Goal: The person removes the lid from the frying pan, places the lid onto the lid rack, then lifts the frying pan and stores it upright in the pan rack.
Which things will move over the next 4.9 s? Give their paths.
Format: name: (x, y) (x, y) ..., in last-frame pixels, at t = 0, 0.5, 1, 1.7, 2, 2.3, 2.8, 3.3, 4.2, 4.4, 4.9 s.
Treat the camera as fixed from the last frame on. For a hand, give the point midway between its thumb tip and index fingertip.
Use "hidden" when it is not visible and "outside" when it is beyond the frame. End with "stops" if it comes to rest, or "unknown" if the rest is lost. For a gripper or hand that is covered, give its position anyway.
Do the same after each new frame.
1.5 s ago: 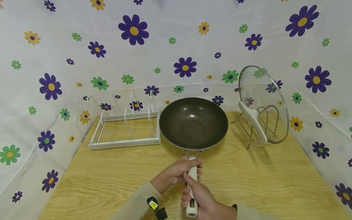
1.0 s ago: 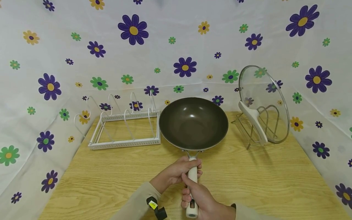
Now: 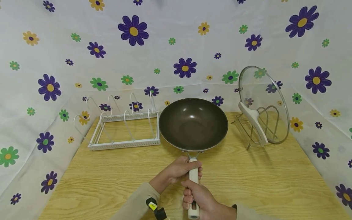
frying pan with white handle: (194, 126) (194, 127) (195, 126) (196, 123) (195, 119) (193, 116) (187, 109) (179, 100) (166, 88) (162, 84) (149, 75)
left hand: (194, 163) (195, 164) (197, 166) (198, 165) (198, 164) (196, 161) (192, 158) (185, 151) (172, 145) (168, 143) (157, 136)
right hand: (177, 178) (178, 181) (181, 184) (182, 187) (183, 187) (182, 186) (179, 185) (168, 177) (157, 171) (153, 168) (142, 161)

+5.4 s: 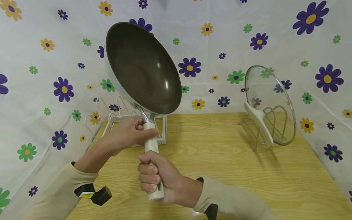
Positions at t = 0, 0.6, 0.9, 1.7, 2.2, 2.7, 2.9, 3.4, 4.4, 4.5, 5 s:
frying pan with white handle: (143, 72) (131, 69) (126, 69) (124, 69) (123, 73) (125, 77) (125, 79) (129, 81) (134, 84) (134, 84) (136, 86)
left hand: (150, 132) (140, 130) (135, 129) (127, 128) (126, 129) (125, 131) (126, 132) (128, 133) (135, 133) (135, 133) (138, 133)
right hand: (139, 156) (133, 156) (128, 154) (122, 150) (120, 150) (121, 151) (121, 151) (123, 151) (129, 150) stops

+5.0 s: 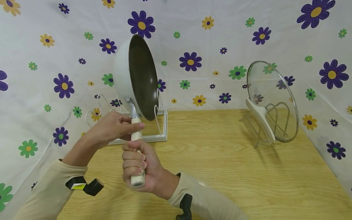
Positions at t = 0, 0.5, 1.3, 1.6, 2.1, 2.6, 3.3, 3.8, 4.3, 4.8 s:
frying pan with white handle: (136, 81) (139, 83) (142, 88) (142, 90) (144, 93) (144, 95) (144, 97) (144, 98) stops
left hand: (138, 128) (139, 129) (143, 132) (144, 132) (146, 134) (146, 135) (147, 137) stops
right hand: (131, 145) (134, 146) (139, 147) (140, 148) (141, 149) (142, 150) (143, 153) (144, 154) stops

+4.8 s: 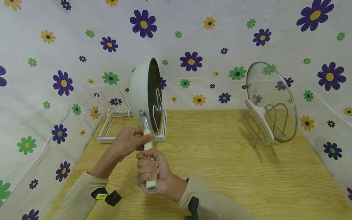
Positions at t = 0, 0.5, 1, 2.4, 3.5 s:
right hand: (144, 153) (144, 155) (144, 155) (142, 161) (140, 160)

